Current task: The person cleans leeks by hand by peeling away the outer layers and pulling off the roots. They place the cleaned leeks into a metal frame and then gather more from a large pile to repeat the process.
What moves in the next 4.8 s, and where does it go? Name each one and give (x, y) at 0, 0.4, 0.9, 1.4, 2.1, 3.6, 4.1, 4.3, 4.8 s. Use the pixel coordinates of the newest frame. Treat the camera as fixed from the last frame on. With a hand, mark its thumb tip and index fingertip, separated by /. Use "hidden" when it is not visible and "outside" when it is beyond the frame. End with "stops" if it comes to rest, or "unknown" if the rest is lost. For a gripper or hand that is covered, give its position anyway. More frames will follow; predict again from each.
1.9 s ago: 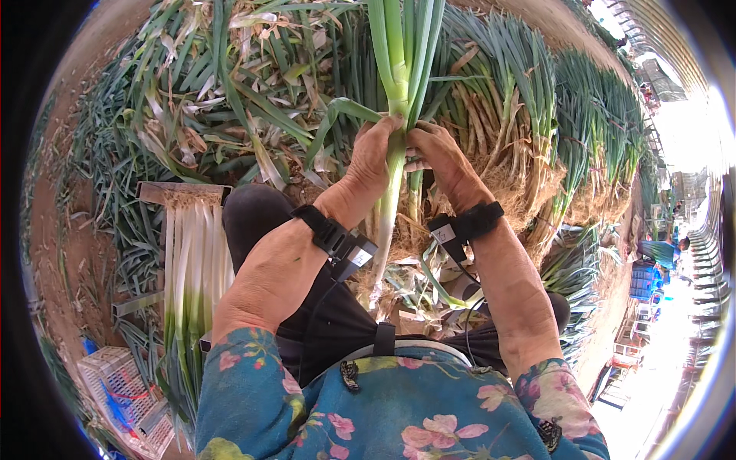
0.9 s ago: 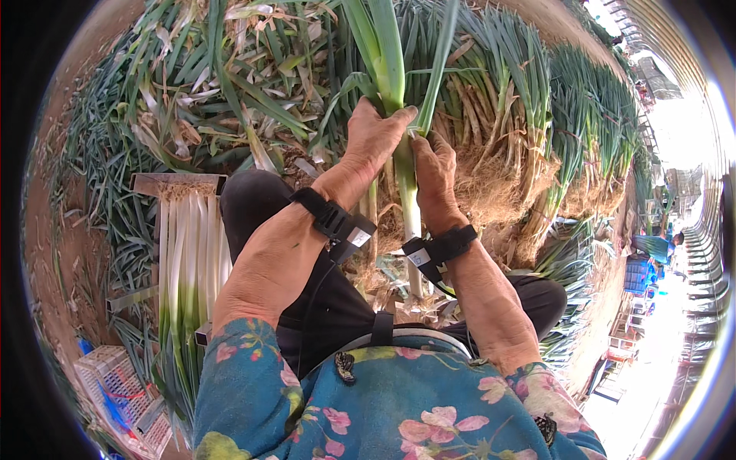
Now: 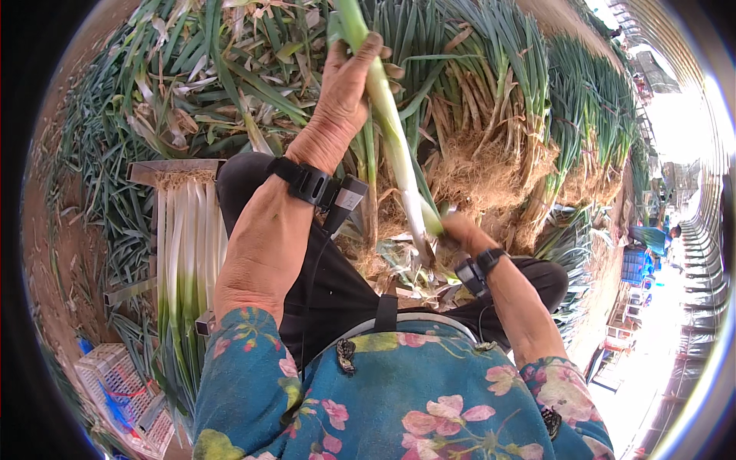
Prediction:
leek with long white stalk: (376, 80) (376, 81) (375, 115) (375, 118) (387, 139) (331, 90) (354, 97) (360, 102) (347, 97)
long green leek leaf: (421, 184) hidden hidden hidden hidden (447, 193) stops
left hand: (378, 38)/(373, 41) (374, 52)/(372, 61) (380, 90)/(366, 81) (382, 94)/(374, 80) (396, 115)/(391, 115) (308, 30)/(310, 42) (331, 46)/(358, 67) (340, 48)/(367, 71) (314, 42)/(344, 59)
right hand: (433, 223)/(435, 232) (427, 163)/(417, 157) (396, 188)/(397, 181) (395, 187)/(392, 186) (419, 239)/(420, 216) (440, 242)/(443, 225) (404, 188)/(395, 188) (405, 198)/(399, 195) (437, 187)/(429, 183)

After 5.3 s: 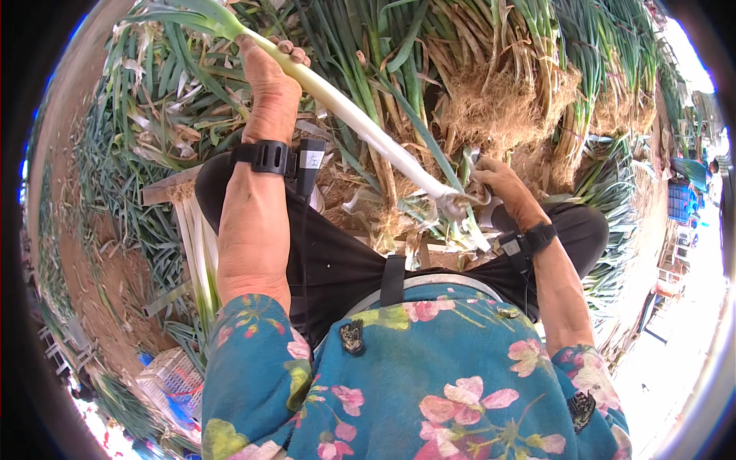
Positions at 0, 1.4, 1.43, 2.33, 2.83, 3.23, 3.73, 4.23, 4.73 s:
leek with long white stalk: (299, 72) (324, 101) (325, 101) (306, 94) (296, 95) (298, 96) (305, 92) (312, 97) (296, 94)
left hand: (237, 39)/(274, 41) (285, 43)/(279, 59) (284, 43)/(279, 59) (255, 44)/(256, 62) (250, 43)/(258, 57) (251, 50)/(253, 67) (259, 57)/(257, 60) (262, 61)/(255, 67) (250, 51)/(251, 59)
right hand: (476, 172)/(473, 178) (411, 217)/(417, 206) (410, 218)/(416, 208) (448, 220)/(448, 190) (467, 247)/(455, 244) (547, 207)/(541, 208) (434, 179)/(442, 168) (417, 187)/(419, 160) (417, 167)/(422, 160)

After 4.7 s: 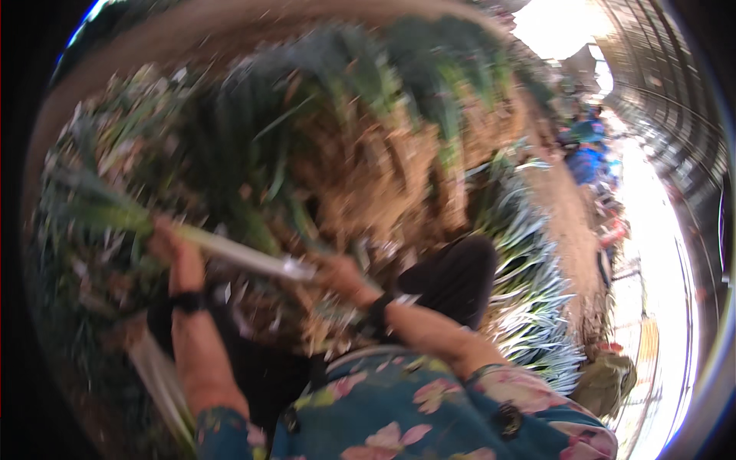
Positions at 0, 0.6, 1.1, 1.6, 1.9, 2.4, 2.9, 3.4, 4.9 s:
leek with long white stalk: (201, 239) (245, 236) (319, 246) (348, 251) (384, 232) (544, 235) (562, 369) hidden hidden
left hand: (158, 203)/(159, 210) (230, 207)/(236, 218) (250, 210)/(264, 211) (255, 189)/(262, 187) (301, 168)/(295, 187) (498, 289)/(495, 285) (350, 178)/(346, 174) (248, 179)/(255, 173) (206, 177)/(216, 175)
right hand: (313, 275)/(316, 267) (309, 298)/(306, 294) (399, 316)/(392, 317) (427, 331)/(418, 333) (445, 318)/(431, 322) (523, 303)/(508, 303) (547, 383)/(544, 386) (521, 266)/(515, 260) (302, 299)/(305, 295)

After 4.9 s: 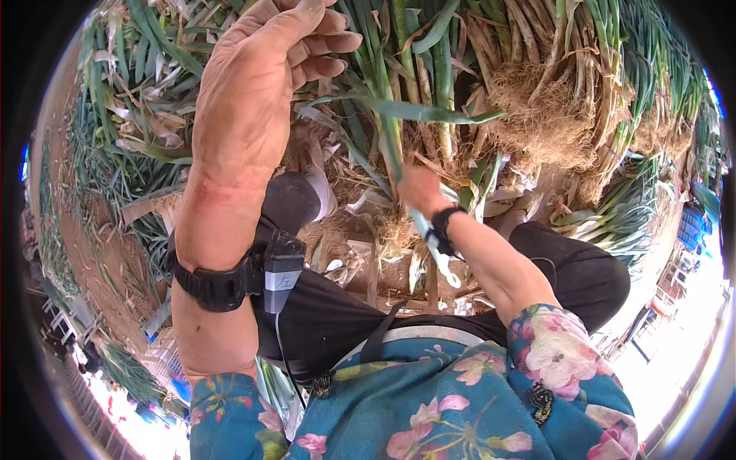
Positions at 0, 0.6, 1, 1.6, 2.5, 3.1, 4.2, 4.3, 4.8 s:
thick leafy leek: (412, 80) (412, 80) (412, 80) (412, 80) (368, 55) (362, 44) (472, 77) (468, 81) (452, 95)
slender unpeeled leek: (385, 103) (385, 103) (385, 103) (359, 114) (356, 107) stops
long green leek leaf: (403, 184) (405, 248) hidden hidden hidden hidden hidden hidden hidden
left hand: (309, 2)/(337, 1) (351, 6)/(374, 8) (358, 1)/(378, 10) (354, 4)/(374, 11) (277, 9)/(307, 0) (330, 7)/(341, 8) (479, 40)/(465, 19) (480, 37)/(462, 13) (468, 45)/(455, 9)
right hand: (401, 189)/(406, 183) (417, 133)/(419, 115) (398, 262)/(404, 259) (369, 191)/(374, 193) (379, 131)/(386, 135) (425, 154)/(415, 169) (488, 152)/(487, 126) (485, 104)/(479, 90) (461, 119)/(445, 101)

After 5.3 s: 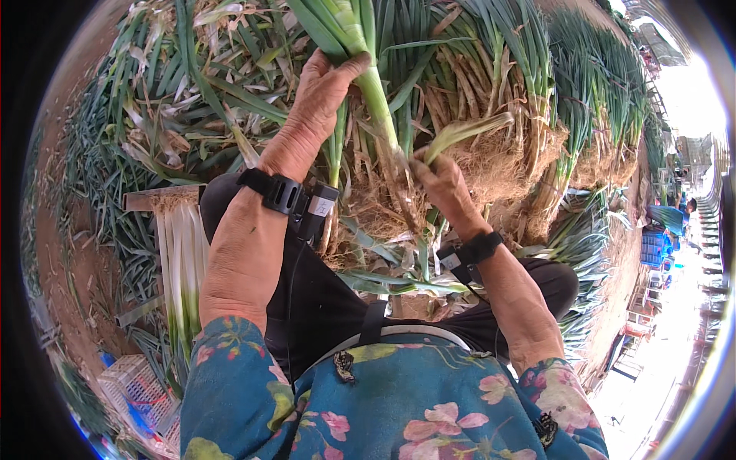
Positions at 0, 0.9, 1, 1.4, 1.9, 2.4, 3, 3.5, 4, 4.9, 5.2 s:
thick leafy leek: (370, 86) (389, 108) (403, 113) (464, 136) (502, 133) (554, 164) (486, 148) (385, 128) (318, 123) (283, 87) (331, 94)
left hand: (366, 57)/(365, 48) (374, 85)/(374, 75) (376, 92)/(384, 86) (420, 109)/(424, 96) (438, 111)/(445, 96) (468, 174)/(471, 189) (397, 112)/(412, 128) (396, 88)/(389, 107) (303, 66)/(303, 86) (238, 27)/(240, 43) (281, 25)/(274, 42)
right hand: (414, 164)/(411, 166) (407, 207)/(399, 204) (400, 218)/(397, 218) (434, 218)/(428, 213) (469, 225)/(447, 227) (478, 242)/(440, 253) (461, 225)/(427, 225) (455, 183)/(426, 173) (476, 202)/(469, 205) (463, 252)/(468, 240) (411, 201)/(409, 179)

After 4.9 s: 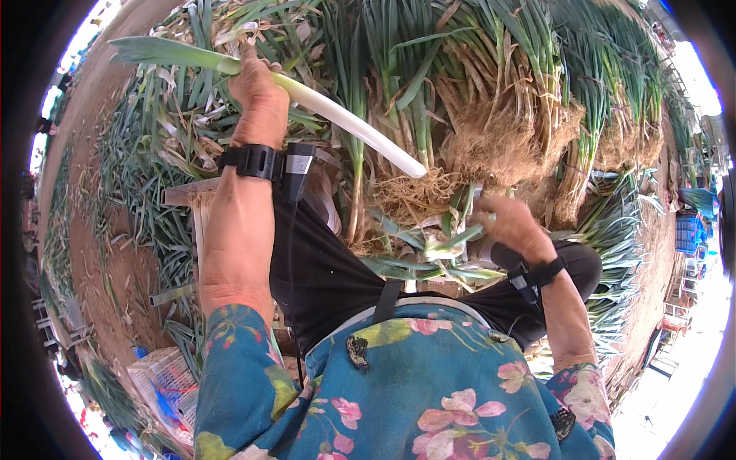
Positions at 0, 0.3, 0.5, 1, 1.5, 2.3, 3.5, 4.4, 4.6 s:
thick leafy leek: (293, 90) (323, 86) (302, 95) (291, 113) (265, 109) (389, 109) (409, 101) (392, 79) (400, 82)
left hand: (247, 45)/(252, 57) (281, 39)/(279, 53) (261, 45)/(259, 62) (253, 69)/(258, 84) (226, 83)/(238, 93) (360, 78)/(376, 85) (399, 87)/(410, 83) (433, 218)/(438, 217) (362, 79)/(401, 93)
right hand: (476, 228)/(481, 217) (411, 174)/(410, 157) (416, 205)/(415, 204) (457, 173)/(444, 175) (565, 221)/(554, 216) (459, 218)/(438, 225) (466, 233)/(445, 244) (445, 225)/(426, 229) (434, 210)/(422, 206)

